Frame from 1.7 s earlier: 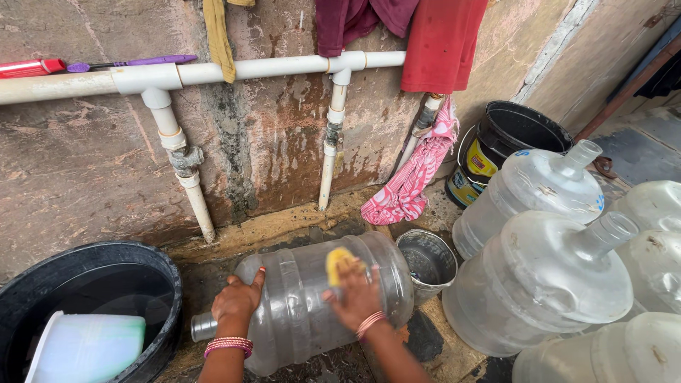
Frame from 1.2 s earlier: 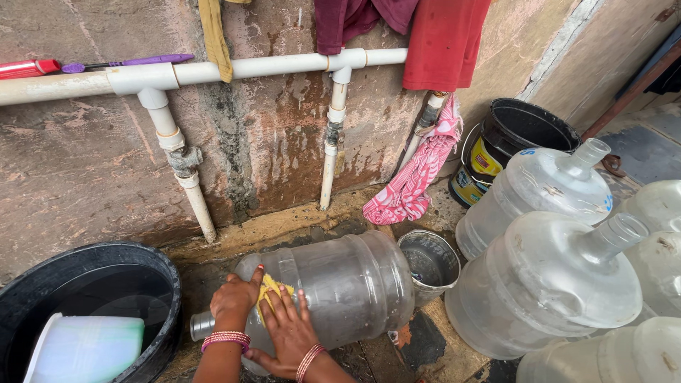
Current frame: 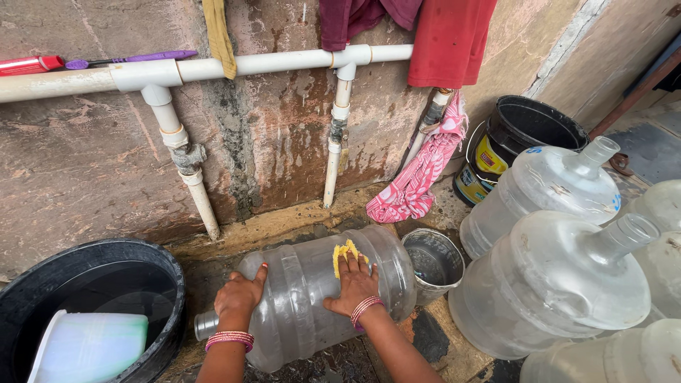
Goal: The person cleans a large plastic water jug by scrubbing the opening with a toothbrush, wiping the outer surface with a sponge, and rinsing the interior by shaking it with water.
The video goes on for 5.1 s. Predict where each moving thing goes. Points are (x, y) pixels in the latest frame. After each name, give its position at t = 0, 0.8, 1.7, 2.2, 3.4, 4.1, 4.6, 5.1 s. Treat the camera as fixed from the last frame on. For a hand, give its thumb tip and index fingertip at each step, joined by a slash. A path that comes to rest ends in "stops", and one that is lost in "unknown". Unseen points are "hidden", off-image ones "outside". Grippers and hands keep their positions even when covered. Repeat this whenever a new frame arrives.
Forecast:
large clear plastic water jug: (319, 295) (320, 288) (321, 292) (315, 276) (316, 280) (315, 272) (318, 285) (311, 288)
yellow sponge: (348, 257) (348, 256) (301, 299) (407, 249) (297, 262) (408, 254) (339, 244) (384, 243)
left hand: (264, 264)/(234, 277) (263, 261)/(233, 277) (264, 266)/(235, 279) (251, 278)/(224, 274) (257, 259)/(235, 251) (253, 276)/(227, 267) (260, 266)/(236, 256) (263, 266)/(241, 253)
right hand: (326, 305)/(344, 254) (324, 288)/(344, 258) (298, 319)/(304, 305) (408, 247)/(409, 252) (288, 284)/(296, 262) (397, 246)/(407, 258) (318, 262)/(331, 245) (362, 255)/(379, 238)

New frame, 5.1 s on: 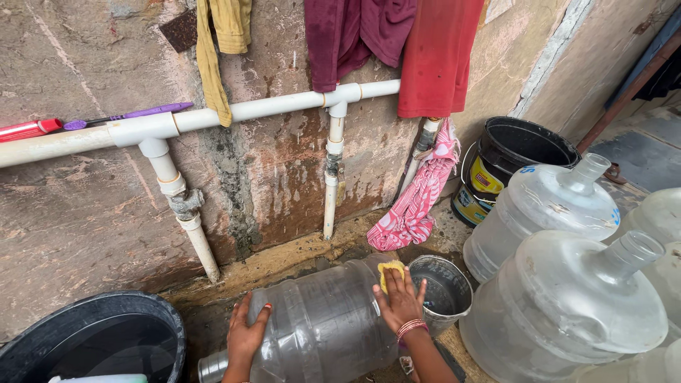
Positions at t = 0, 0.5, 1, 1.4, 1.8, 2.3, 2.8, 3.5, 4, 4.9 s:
yellow sponge: (390, 273) (336, 304) (420, 285) (398, 273) (341, 307) (288, 322) (336, 300) (417, 284) (317, 295) (359, 305)
left hand: (268, 306)/(246, 293) (269, 306)/(245, 293) (284, 315)/(229, 310) (279, 308)/(233, 300) (277, 309)/(232, 301) (276, 308)/(234, 299) (276, 309)/(236, 299) (277, 330)/(226, 325) (269, 311)/(240, 302) (265, 305)/(242, 295)
right hand: (369, 288)/(385, 269) (323, 346)/(342, 309) (399, 279)/(426, 283) (355, 287)/(383, 267) (351, 303)/(339, 289) (272, 352)/(282, 318) (308, 333)/(331, 295) (392, 284)/(426, 280) (290, 323)/(308, 293) (340, 342)/(359, 304)

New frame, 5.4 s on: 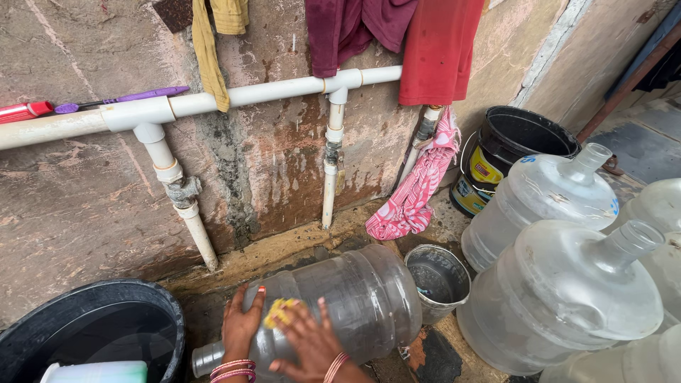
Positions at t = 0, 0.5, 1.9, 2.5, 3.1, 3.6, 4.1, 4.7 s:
large clear plastic water jug: (321, 315) (324, 310) (322, 317) (317, 310) (317, 310) (319, 316) (323, 302) (331, 288)
yellow sponge: (281, 312) (276, 286) (408, 262) (334, 294) (304, 308) (421, 357) (422, 354) hidden
left hand: (262, 290)/(242, 282) (249, 291)/(239, 285) (255, 310)/(223, 311) (260, 293)/(224, 299) (262, 294)/(227, 297) (214, 330)/(197, 378) (229, 305)/(229, 316) (184, 301)/(152, 216)
right hand: (273, 362)/(280, 313) (260, 311)/(267, 287) (385, 259)/(410, 265) (320, 337)/(337, 297) (303, 351)/(311, 310) (431, 318)/(431, 327) (414, 266)/(411, 270) (487, 276)/(431, 267)

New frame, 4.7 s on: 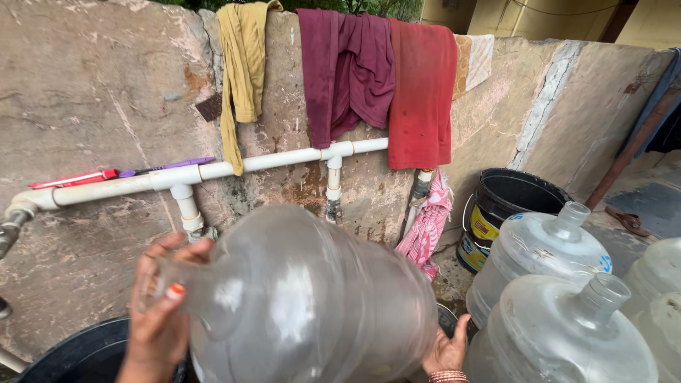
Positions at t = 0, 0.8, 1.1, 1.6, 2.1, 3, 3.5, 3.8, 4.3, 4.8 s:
large clear plastic water jug: (309, 309) (298, 321) (326, 283) (322, 291) (291, 306) (369, 268) (376, 212) (386, 221) (362, 295) (397, 211)
left hand: (189, 289)/(179, 237) (227, 280)/(220, 258) (104, 343)/(130, 331) (197, 315)/(194, 270) (208, 266)/(190, 264) (229, 244)/(243, 246) (216, 233)/(224, 223) (232, 227)/(242, 234) (239, 236)/(236, 273) (207, 199)/(214, 199)
right hand: (464, 315)/(415, 306) (405, 322)/(376, 315) (458, 308)/(428, 292) (426, 298)/(403, 290) (408, 281)/(418, 286) (491, 227)/(486, 236) (553, 220)/(513, 208) (568, 230)/(518, 212) (452, 253)/(456, 270) (546, 223)/(504, 207)

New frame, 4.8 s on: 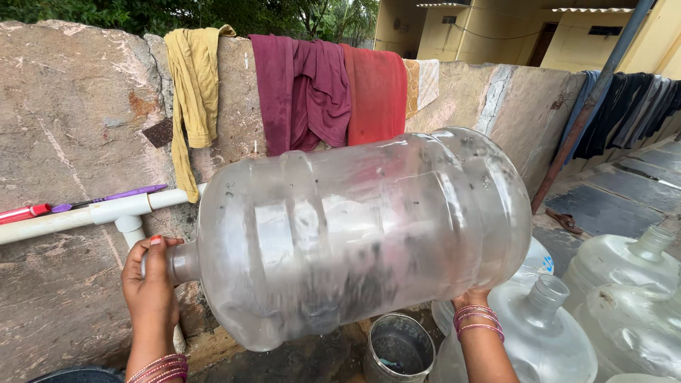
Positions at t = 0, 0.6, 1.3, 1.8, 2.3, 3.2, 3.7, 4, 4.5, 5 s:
large clear plastic water jug: (356, 236) (319, 331) (320, 256) (326, 276) (346, 240) (344, 242) (338, 343) (341, 234) (337, 261) (324, 277)
left hand: (155, 240)/(164, 239) (182, 297)/(193, 310) (158, 267)/(175, 276) (176, 274)/(181, 280) (185, 251)/(182, 255) (171, 255)/(171, 255) (206, 308)/(208, 333) (173, 266)/(176, 251) (182, 261)/(194, 265) (172, 256)/(174, 249)
right hand: (493, 237)/(457, 224) (404, 281)/(407, 286) (457, 231)/(432, 226) (441, 244)/(439, 259) (513, 241)/(484, 222) (515, 236)/(481, 221) (416, 283)/(423, 287) (510, 228)/(486, 233) (478, 243)/(462, 239) (444, 255)/(432, 257)

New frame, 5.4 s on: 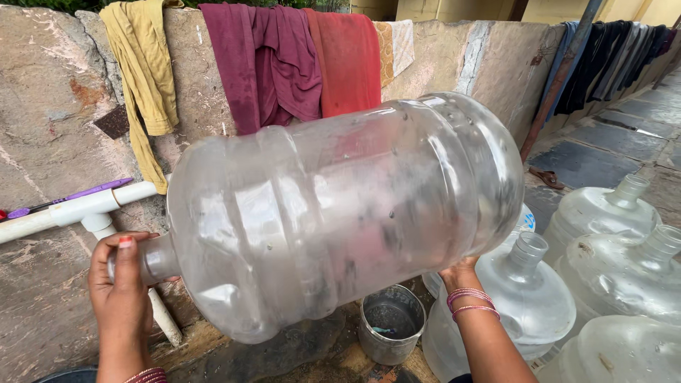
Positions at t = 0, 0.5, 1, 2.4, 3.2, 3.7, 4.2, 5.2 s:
large clear plastic water jug: (338, 213) (317, 303) (329, 217) (326, 240) (336, 214) (321, 282) (330, 219) (321, 203)
left hand: (125, 242)/(136, 239) (164, 267)/(168, 303) (156, 255)/(160, 241) (160, 253)/(174, 262) (142, 250)/(151, 242) (164, 274)/(171, 303) (138, 259)/(137, 243) (143, 258)/(139, 241)
right hand: (483, 211)/(451, 198) (409, 246)/(411, 254) (506, 206)/(477, 194) (481, 215)/(460, 209) (523, 210)/(469, 200) (426, 236)/(426, 244) (502, 216)/(454, 207) (491, 203)/(448, 198)

